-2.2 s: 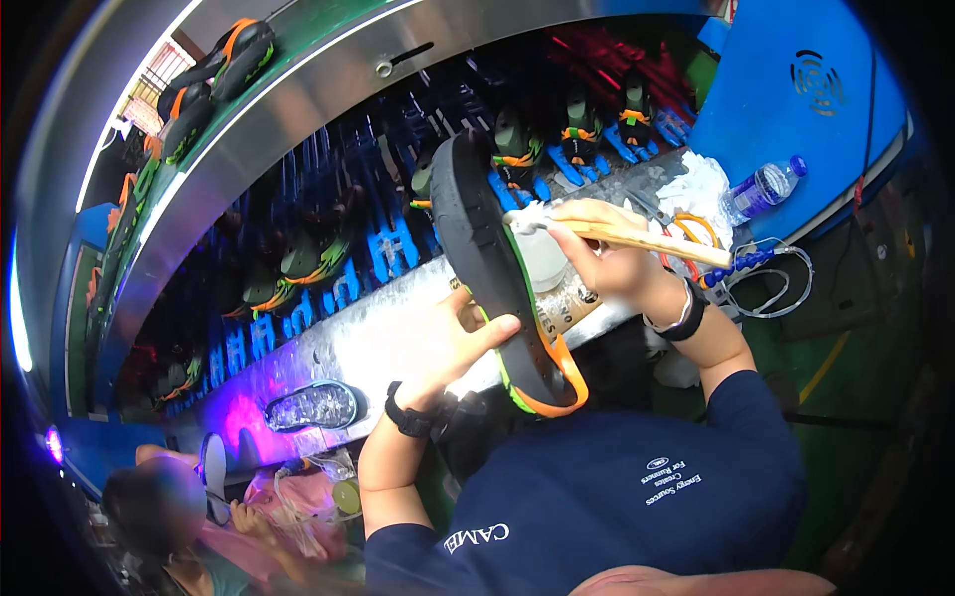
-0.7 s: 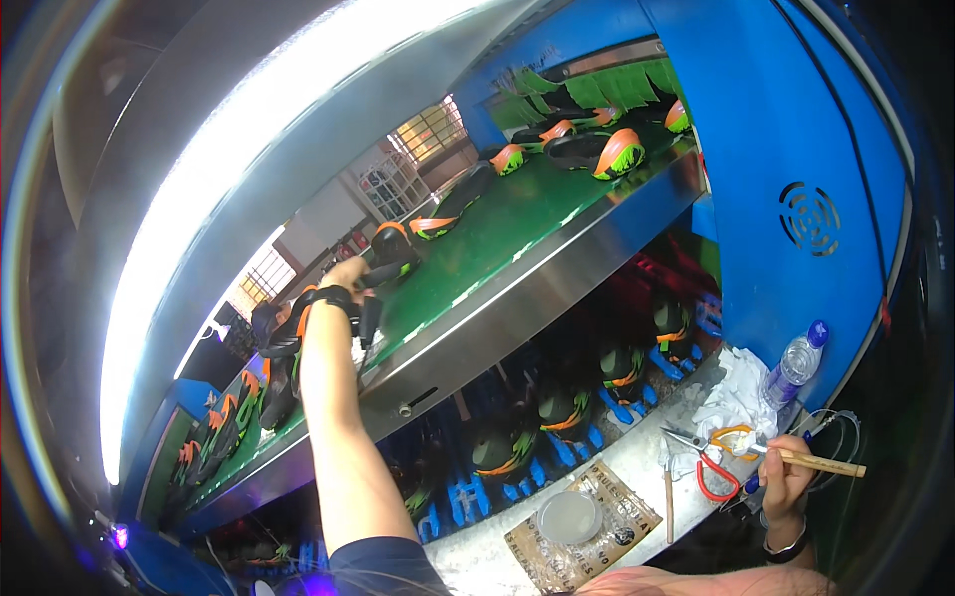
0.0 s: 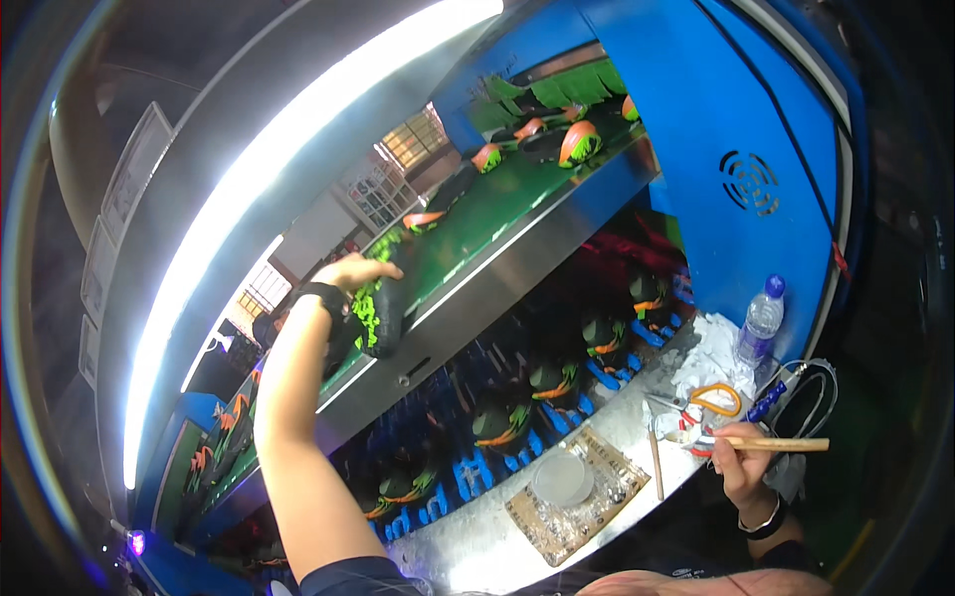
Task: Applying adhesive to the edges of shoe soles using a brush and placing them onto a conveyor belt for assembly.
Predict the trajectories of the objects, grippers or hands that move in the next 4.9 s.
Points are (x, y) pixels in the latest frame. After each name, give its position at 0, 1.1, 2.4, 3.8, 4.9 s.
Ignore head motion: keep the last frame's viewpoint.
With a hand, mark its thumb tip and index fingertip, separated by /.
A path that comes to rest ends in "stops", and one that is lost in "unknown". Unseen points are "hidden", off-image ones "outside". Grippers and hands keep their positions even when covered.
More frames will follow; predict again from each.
wooden-handled glue brush: (764, 444) (608, 447) (565, 492) (562, 489) (564, 551)
black, orange and green shoe sole: (380, 298) (434, 573) (462, 580) (471, 571) (464, 548)
left hand: (394, 275)/(375, 270) (443, 554)/(473, 553) (474, 539)/(508, 538) (473, 538)/(500, 518) (467, 521)/(465, 489)
right hand: (717, 446)/(719, 439) (581, 465)/(582, 460) (535, 501)/(532, 494) (529, 504)/(529, 500) (525, 567)/(527, 564)

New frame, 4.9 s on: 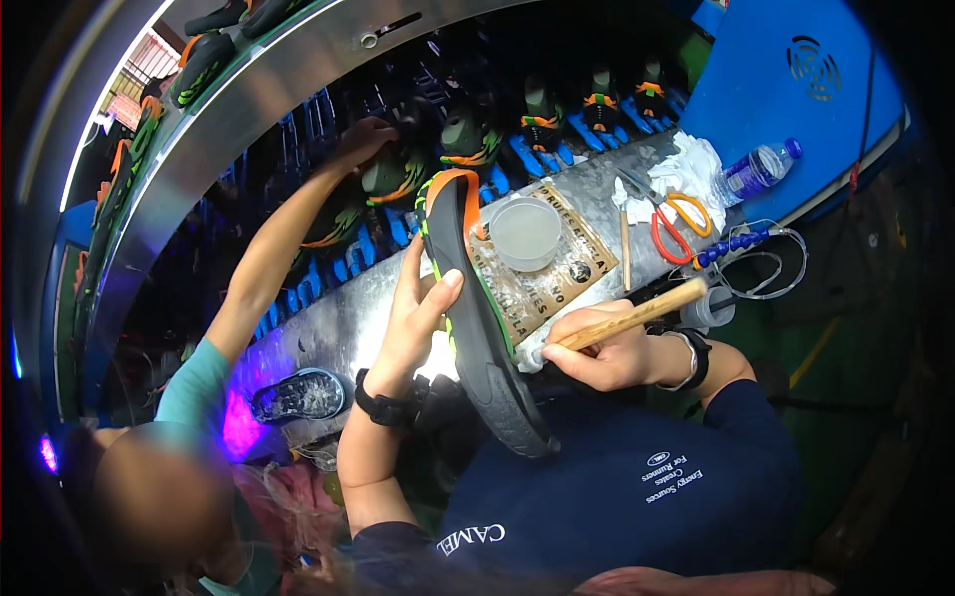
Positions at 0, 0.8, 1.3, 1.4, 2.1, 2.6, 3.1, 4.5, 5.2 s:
wooden-handled glue brush: (615, 323) (769, 265) (751, 244) (753, 243) (751, 248) (749, 253) (603, 202) (594, 264) (614, 254)
black, orange and green shoe sole: (477, 316) outside outside outside stops
black, orange and green shoe sole: hidden hidden hidden hidden outside outside (380, 301) (383, 239) (379, 262)
left hand: (451, 276)/(430, 233) outside outside outside unknown
right hand: (555, 348)/(557, 343) (735, 253)/(728, 255) (720, 233)/(714, 236) (722, 232)/(715, 234) unknown

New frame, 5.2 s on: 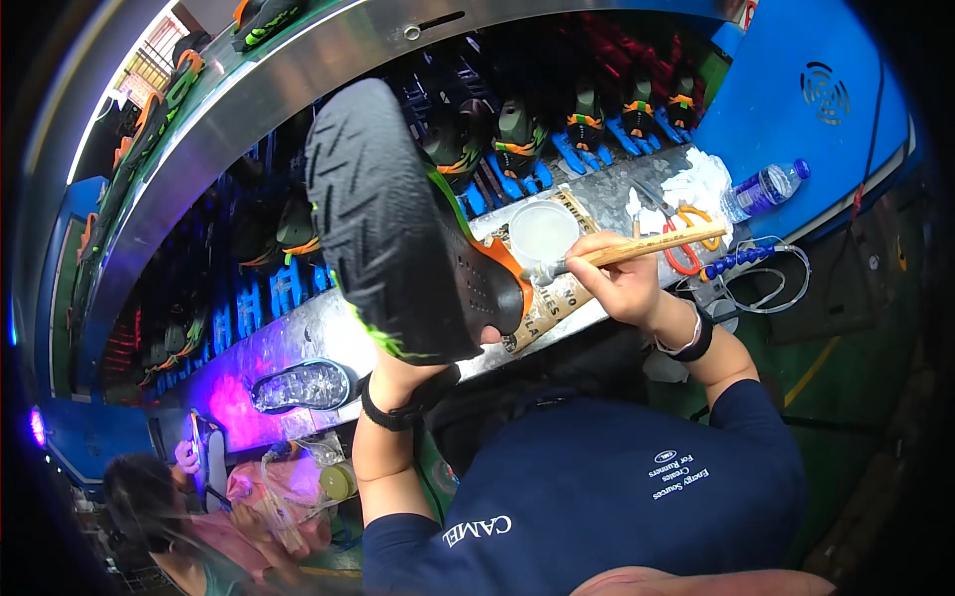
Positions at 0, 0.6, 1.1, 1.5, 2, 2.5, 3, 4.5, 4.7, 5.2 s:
wooden-handled glue brush: (630, 249) (622, 246) (615, 262) (616, 240) (614, 225) (663, 237) (811, 307) (709, 233) (627, 200) (604, 213)
black, orange and green shoe sole: (410, 238) (427, 216) (446, 225) (472, 233) (494, 258) (514, 240) outside outside hidden hidden
black, orange and green shoe sole: hidden hidden hidden hidden hidden hidden outside (151, 108) (308, 248) (340, 323)
left hand: (493, 334)/(460, 267) (463, 288)/(449, 241) (459, 283)/(458, 240) (485, 295)/(480, 251) (509, 320)/(502, 274) (518, 292)/(512, 256) outside (190, 114)/(161, 93) (289, 310)/(300, 240) (341, 368)/(350, 320)
right hand: (570, 272)/(572, 267) (568, 267)/(566, 262) (556, 284)/(555, 276) (554, 250)/(554, 243) (549, 221)/(553, 210) (608, 229)/(610, 217) (786, 284)/(789, 274) (651, 232)/(651, 227) (590, 214)/(589, 211) (567, 229)/(570, 227)

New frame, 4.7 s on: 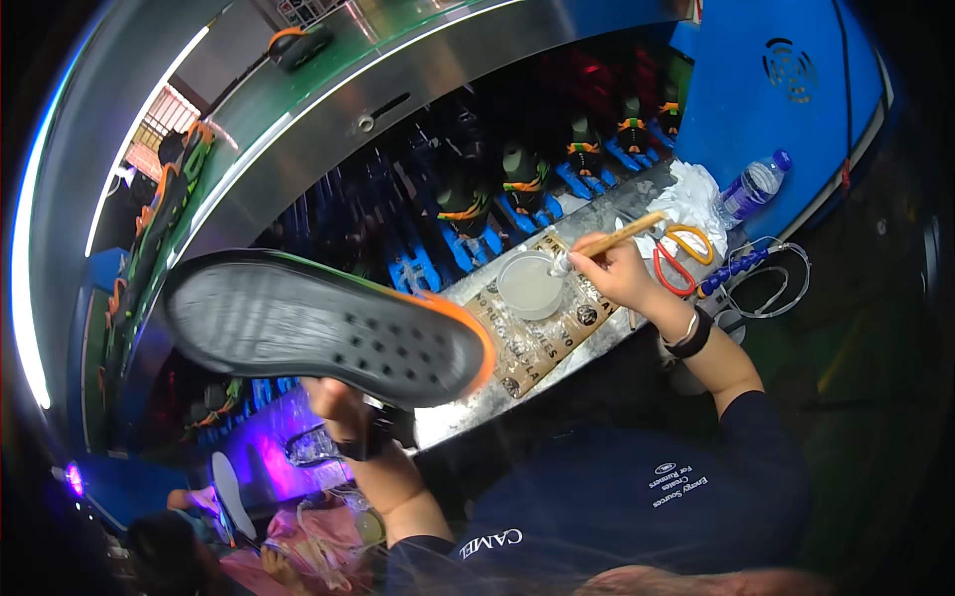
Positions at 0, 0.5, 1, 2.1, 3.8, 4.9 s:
wooden-handled glue brush: (609, 240) (589, 256) (597, 290) (586, 316) (565, 348) (555, 357)
black, orange and green shoe sole: (325, 328) (363, 383) (380, 336) (375, 354) (437, 331) (442, 335)
left hand: (315, 379)/(318, 318) (367, 421)/(372, 378) (445, 392)/(418, 359) (460, 406)/(429, 359) (465, 395)/(444, 345) (464, 403)/(444, 342)
right hand: (574, 260)/(574, 256) (557, 277)/(560, 273) (551, 322)/(549, 316) (531, 350)/(527, 345) (498, 346)/(499, 338) (499, 353)/(499, 347)

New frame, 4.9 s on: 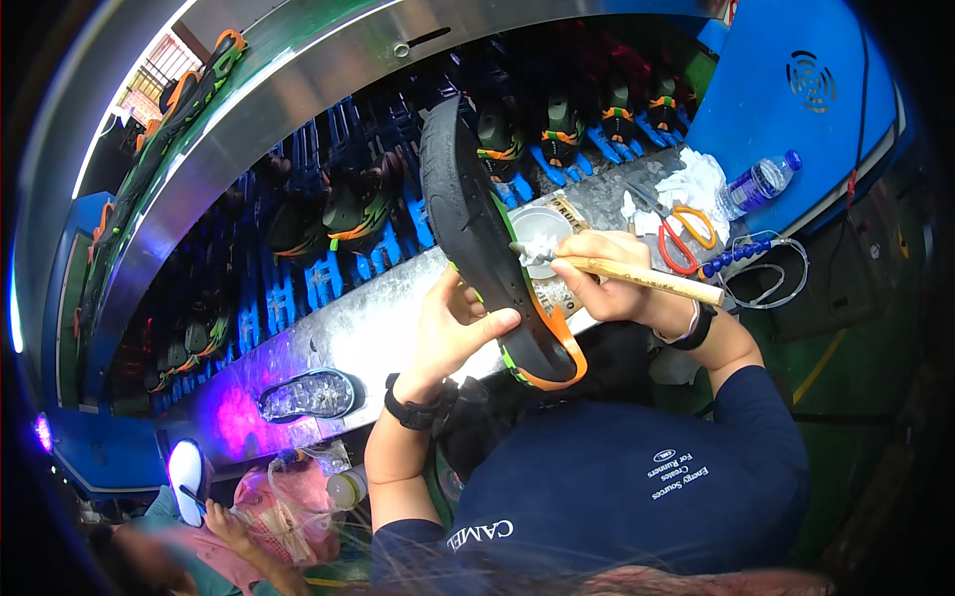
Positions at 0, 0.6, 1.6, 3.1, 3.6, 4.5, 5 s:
wooden-handled glue brush: (619, 271) (621, 330) (675, 222) (774, 248) (774, 285) (607, 218) (604, 224)
black, orange and green shoe sole: (489, 250) (456, 238) (516, 272) outside outside hidden hidden
black, orange and green shoe sole: hidden hidden hidden outside outside (430, 394) (436, 390)
left hand: (518, 317)/(495, 255) (491, 306)/(467, 246) (531, 328)/(503, 262) outside outside (406, 356)/(460, 343) (414, 350)/(466, 335)
right hand: (560, 265)/(565, 255) (564, 329)/(567, 318) (609, 216)/(615, 195) (750, 230)/(748, 221) (737, 264)/(739, 253) (572, 237)/(573, 232) (570, 247)/(570, 244)

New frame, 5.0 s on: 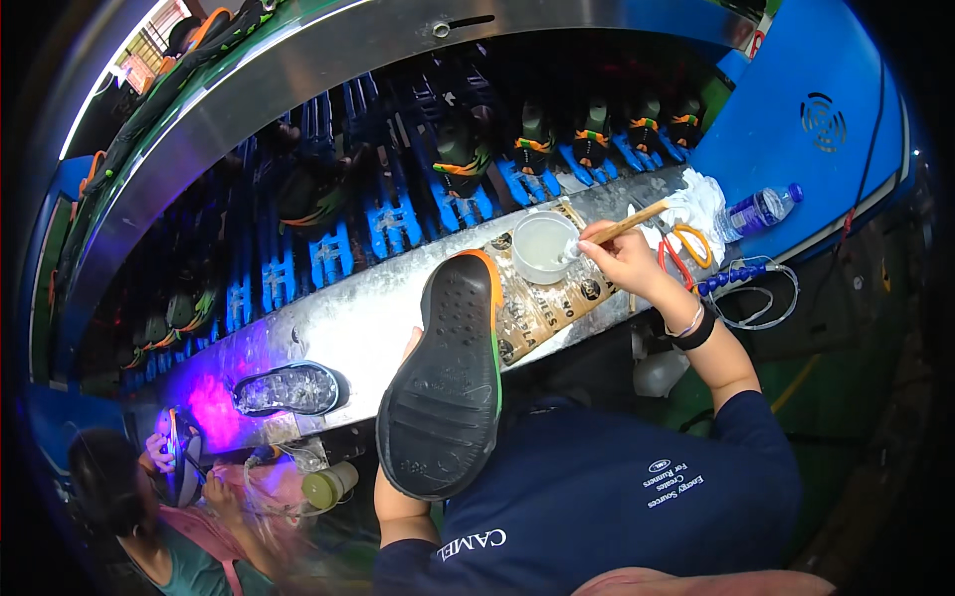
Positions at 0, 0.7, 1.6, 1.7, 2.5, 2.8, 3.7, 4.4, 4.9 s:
wooden-handled glue brush: (616, 229) (598, 266) (603, 278) (607, 273) (592, 278) (590, 305) (621, 321) (596, 249) (603, 262)
black, orange and green shoe sole: (445, 377) (477, 399) (489, 388) (489, 389) (498, 370) (493, 353) (466, 327) (479, 348) (479, 348)
left hand: (426, 334)/(478, 323) (450, 332)/(496, 322) (465, 332)/(490, 313) (465, 332)/(490, 314) (481, 321)/(483, 285) (473, 315)/(455, 268) (452, 313)/(419, 245) (463, 338)/(439, 258) (460, 335)/(440, 258)
right hand: (581, 248)/(581, 245) (550, 276)/(548, 261) (554, 301)/(551, 295) (555, 295)/(553, 289) (536, 287)/(539, 279) (533, 317)/(534, 309) (549, 336)/(551, 327) (532, 261)/(533, 255) (540, 275)/(542, 271)

